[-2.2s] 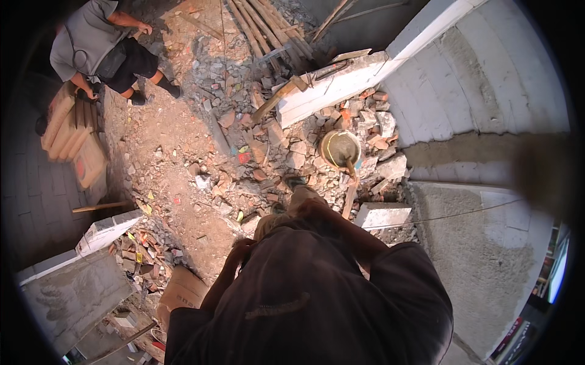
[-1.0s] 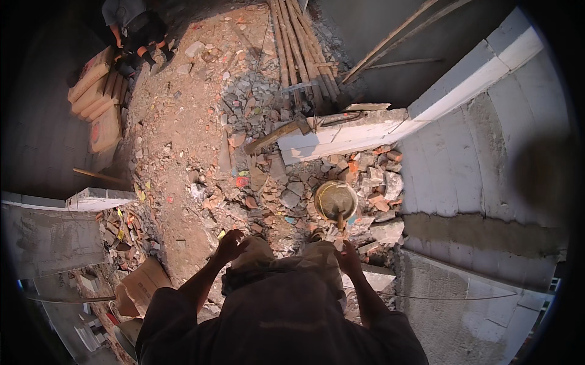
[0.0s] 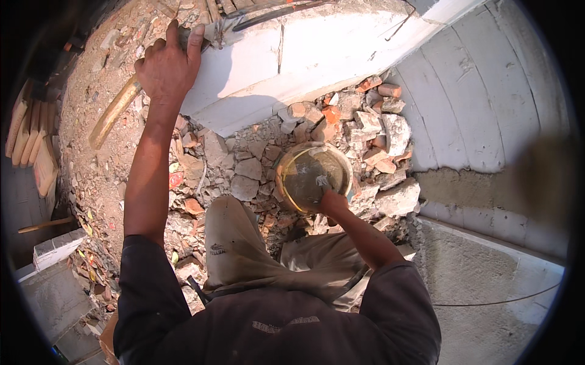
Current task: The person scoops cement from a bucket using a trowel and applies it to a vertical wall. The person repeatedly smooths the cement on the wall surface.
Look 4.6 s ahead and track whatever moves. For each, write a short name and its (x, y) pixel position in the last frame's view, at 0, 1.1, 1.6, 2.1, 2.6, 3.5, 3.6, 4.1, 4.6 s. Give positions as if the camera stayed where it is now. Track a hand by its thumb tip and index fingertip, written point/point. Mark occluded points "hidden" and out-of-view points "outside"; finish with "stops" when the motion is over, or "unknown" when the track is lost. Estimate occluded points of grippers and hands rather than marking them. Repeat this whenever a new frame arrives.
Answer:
metal trowel with wooden handle: (324, 185) hidden (331, 177) (333, 180) (326, 180) (344, 167) (338, 164) (424, 105) (339, 174)
left hand: (202, 31)/(175, 23) (232, 41)/(193, 23) (229, 37)/(193, 21) (231, 34)/(194, 17) (224, 31)/(189, 16) (218, 33)/(183, 19) (219, 33)/(184, 18) (212, 36)/(177, 19) (216, 31)/(183, 14)
right hand: (321, 205)/(328, 201) (342, 187)/(346, 180) (330, 194)/(336, 188) (338, 193)/(340, 192) (331, 193)/(336, 190) (360, 187)/(366, 183) (357, 184)/(363, 181) (421, 116)/(416, 120) (351, 187)/(354, 184)

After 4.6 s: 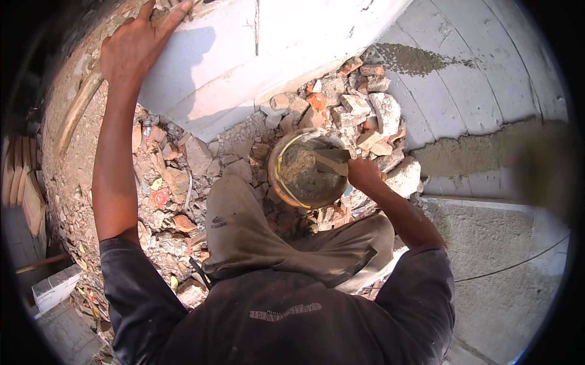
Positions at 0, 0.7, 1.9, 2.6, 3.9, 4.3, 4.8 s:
metal trowel with wooden handle: (336, 162) (344, 164) (323, 168) (337, 172) (321, 182) (334, 176) (444, 150)
left hand: (185, 11)/(149, 4) (185, 13)/(148, 5) (183, 11)/(150, 3) (177, 10)/(144, 4) (180, 13)/(144, 0) (168, 14)/(136, 6) (173, 11)/(141, 2)
right hand: (352, 173)/(354, 170) (362, 180)/(365, 175) (331, 183)/(334, 179) (360, 189)/(363, 181) (335, 190)/(339, 184) (354, 194)/(356, 186) (438, 158)/(436, 164)

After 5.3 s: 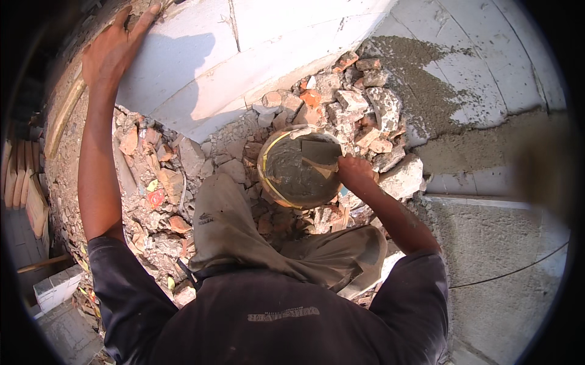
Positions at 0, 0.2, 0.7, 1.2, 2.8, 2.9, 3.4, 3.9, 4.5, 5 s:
metal trowel with wooden handle: (326, 157) (308, 172) (333, 163) (428, 43) (384, 24) (379, 51) (327, 163) (322, 168) (423, 18) (328, 171)
right hand: (342, 169)/(344, 165) (319, 185)/(321, 180) (361, 177)/(360, 168) (415, 56)/(415, 65) (399, 55)/(394, 58) (373, 58)/(368, 61) (346, 172)/(347, 169) (340, 184)/(343, 175) (407, 58)/(402, 58) (350, 177)/(351, 171)

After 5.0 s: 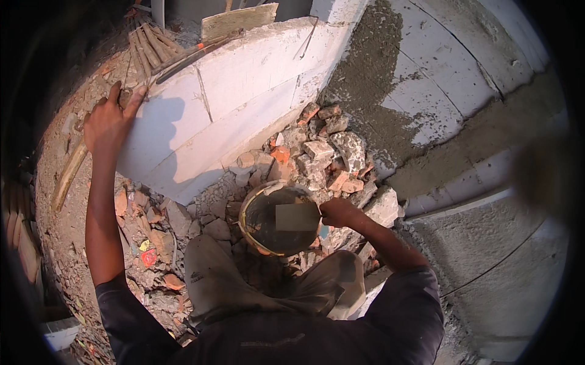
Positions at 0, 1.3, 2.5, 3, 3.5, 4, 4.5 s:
metal trowel with wooden handle: (304, 217) (339, 124) (293, 205) (328, 171) (292, 198) (299, 221) (296, 209)
right hand: (325, 219)/(326, 214) (340, 140)/(338, 144) (323, 214)/(320, 203) (332, 186)/(330, 190) (303, 211)/(310, 204) (314, 231)/(316, 224) (315, 222)/(317, 212)

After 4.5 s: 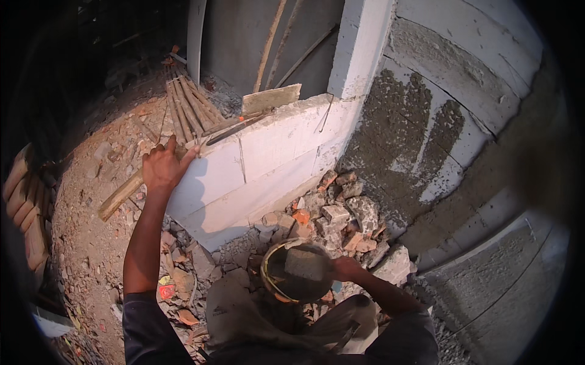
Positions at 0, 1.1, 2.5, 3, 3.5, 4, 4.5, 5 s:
metal trowel with wooden handle: (313, 265) (309, 270) (315, 275) (304, 279) (320, 266) (322, 265) (302, 279) (307, 262)
right hand: (329, 277)/(332, 268) (324, 276)/(327, 272) (333, 276)/(336, 274) (320, 287)/(321, 282) (346, 276)/(345, 272) (344, 274)/(344, 267) (319, 284)/(319, 278) (334, 273)/(333, 267)

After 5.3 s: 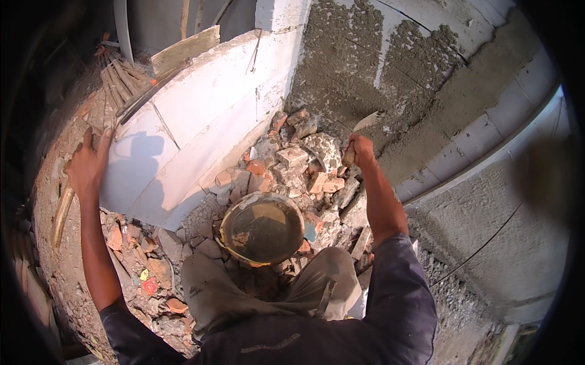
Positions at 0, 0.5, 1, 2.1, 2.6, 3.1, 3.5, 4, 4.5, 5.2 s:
metal trowel with wooden handle: (362, 128) (281, 221) (283, 226) (410, 81) (270, 216) (272, 231) (341, 116) (283, 230) (268, 233) (369, 59)
right hand: (341, 139)/(341, 143) (298, 223)/(298, 218) (299, 239)/(300, 229) (397, 101)/(395, 103) (288, 228)/(290, 224) (294, 237)/(293, 230) (367, 137)/(371, 139) (304, 232)/(304, 225) (287, 238)/(289, 235) (356, 82)/(353, 82)

